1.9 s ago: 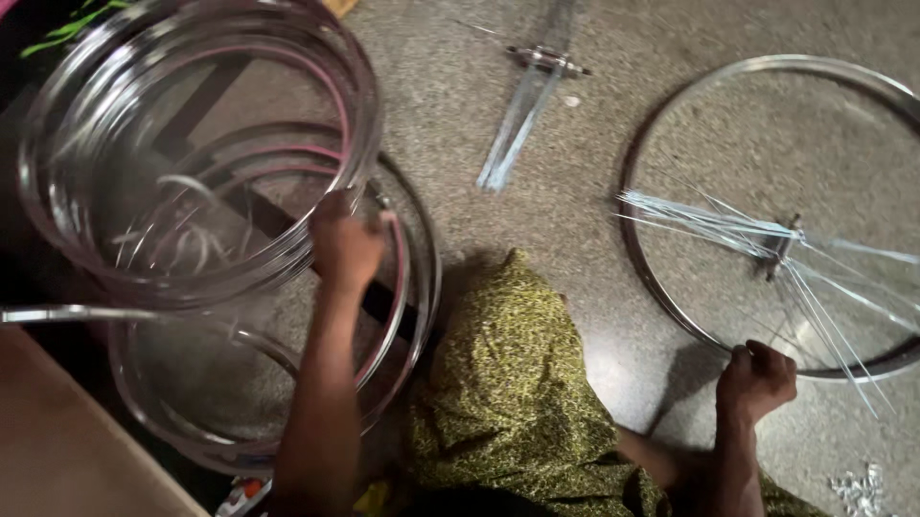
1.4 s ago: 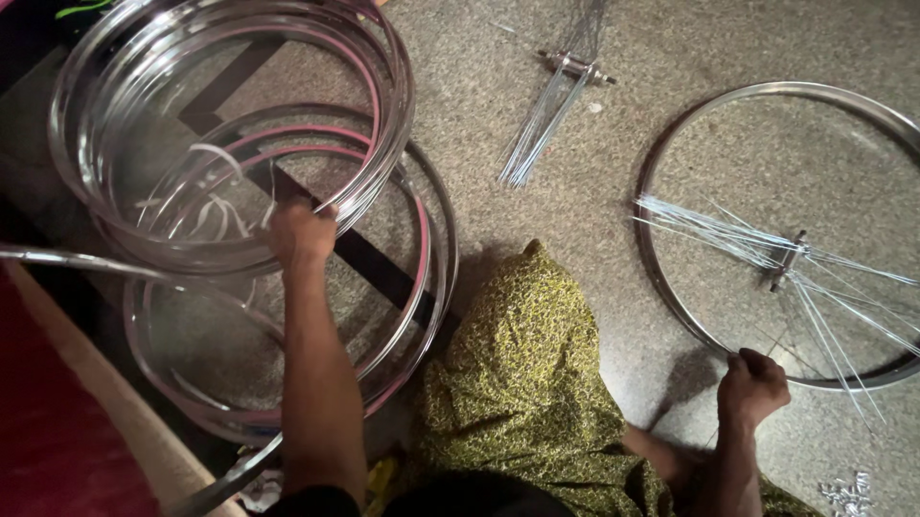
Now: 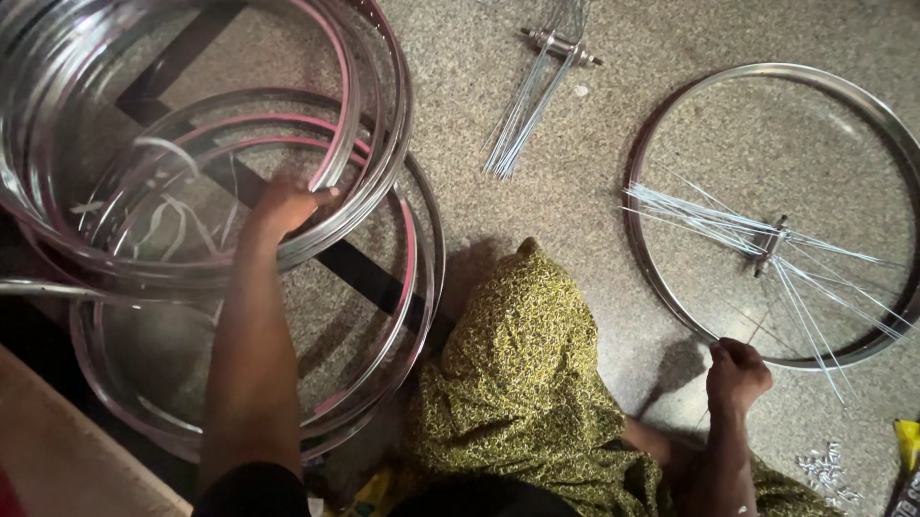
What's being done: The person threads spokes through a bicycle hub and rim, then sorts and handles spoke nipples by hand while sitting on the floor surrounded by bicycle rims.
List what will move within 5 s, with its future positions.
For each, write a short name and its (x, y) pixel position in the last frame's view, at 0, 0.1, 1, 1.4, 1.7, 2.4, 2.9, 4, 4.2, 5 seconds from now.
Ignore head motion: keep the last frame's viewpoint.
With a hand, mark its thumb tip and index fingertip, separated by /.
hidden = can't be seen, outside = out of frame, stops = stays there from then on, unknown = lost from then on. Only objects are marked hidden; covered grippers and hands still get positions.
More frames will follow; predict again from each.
stack of chrome bicycle rims: (201, 122) (204, 118) (227, 94) (201, 87) (204, 92) (250, 107) (257, 102) (341, 88) (375, 60) (226, 80)
left hand: (339, 194)/(308, 205) (341, 179)/(307, 163) (377, 166)/(364, 180) (377, 171)/(337, 165) (344, 146)/(324, 150) (385, 187)/(364, 188) (419, 221)/(400, 205) (336, 210)/(312, 210) (344, 215)/(318, 216) (334, 224)/(327, 211)
right hand: (717, 345)/(723, 341) (718, 345)/(725, 341) (729, 337)/(736, 333) (723, 335)/(729, 331) (729, 331)/(736, 328) (734, 328)/(741, 323) (736, 327)/(743, 323) (544, 225)/(555, 211) (410, 166)/(459, 146) (390, 170)/(399, 149)

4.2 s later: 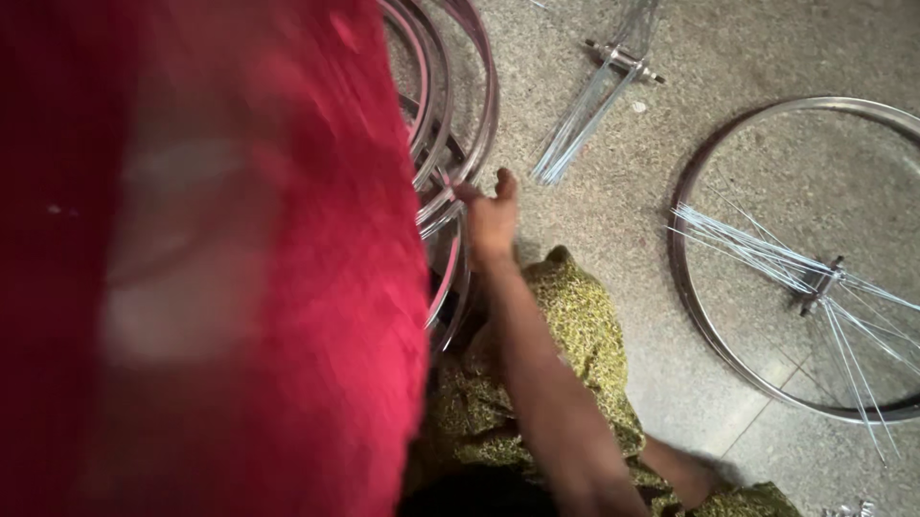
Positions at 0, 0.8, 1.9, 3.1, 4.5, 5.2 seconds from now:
stack of chrome bicycle rims: (438, 86) (286, 85) (240, 73) (275, 67) (299, 114) (299, 107)
left hand: (386, 229)/(360, 227) (374, 237)/(370, 224) (294, 224)/(292, 216) (237, 143)/(215, 121) (393, 199)/(393, 195) (399, 178)/(404, 169)
right hand: (459, 190)/(507, 175) (438, 191)/(448, 171) (397, 208)/(399, 193) (374, 203)/(373, 203) (410, 219)/(397, 212) (425, 212)/(419, 215)

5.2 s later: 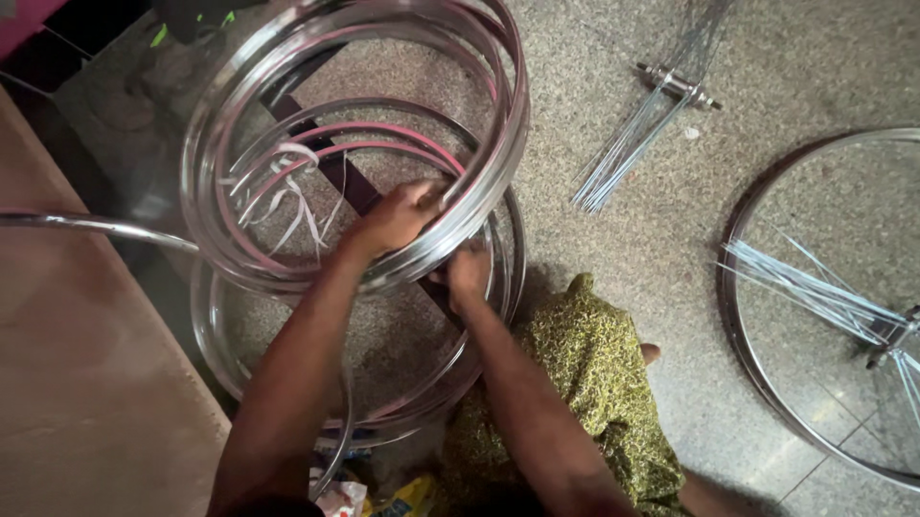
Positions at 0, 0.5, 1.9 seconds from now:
stack of chrome bicycle rims: (352, 141) (324, 152) outside
single chrome bicycle rim: hidden (295, 14) outside
left hand: (439, 206)/(445, 196) (281, 84)/(236, 52) outside
right hand: (462, 237)/(456, 239) (464, 238)/(471, 228) outside/(773, 515)

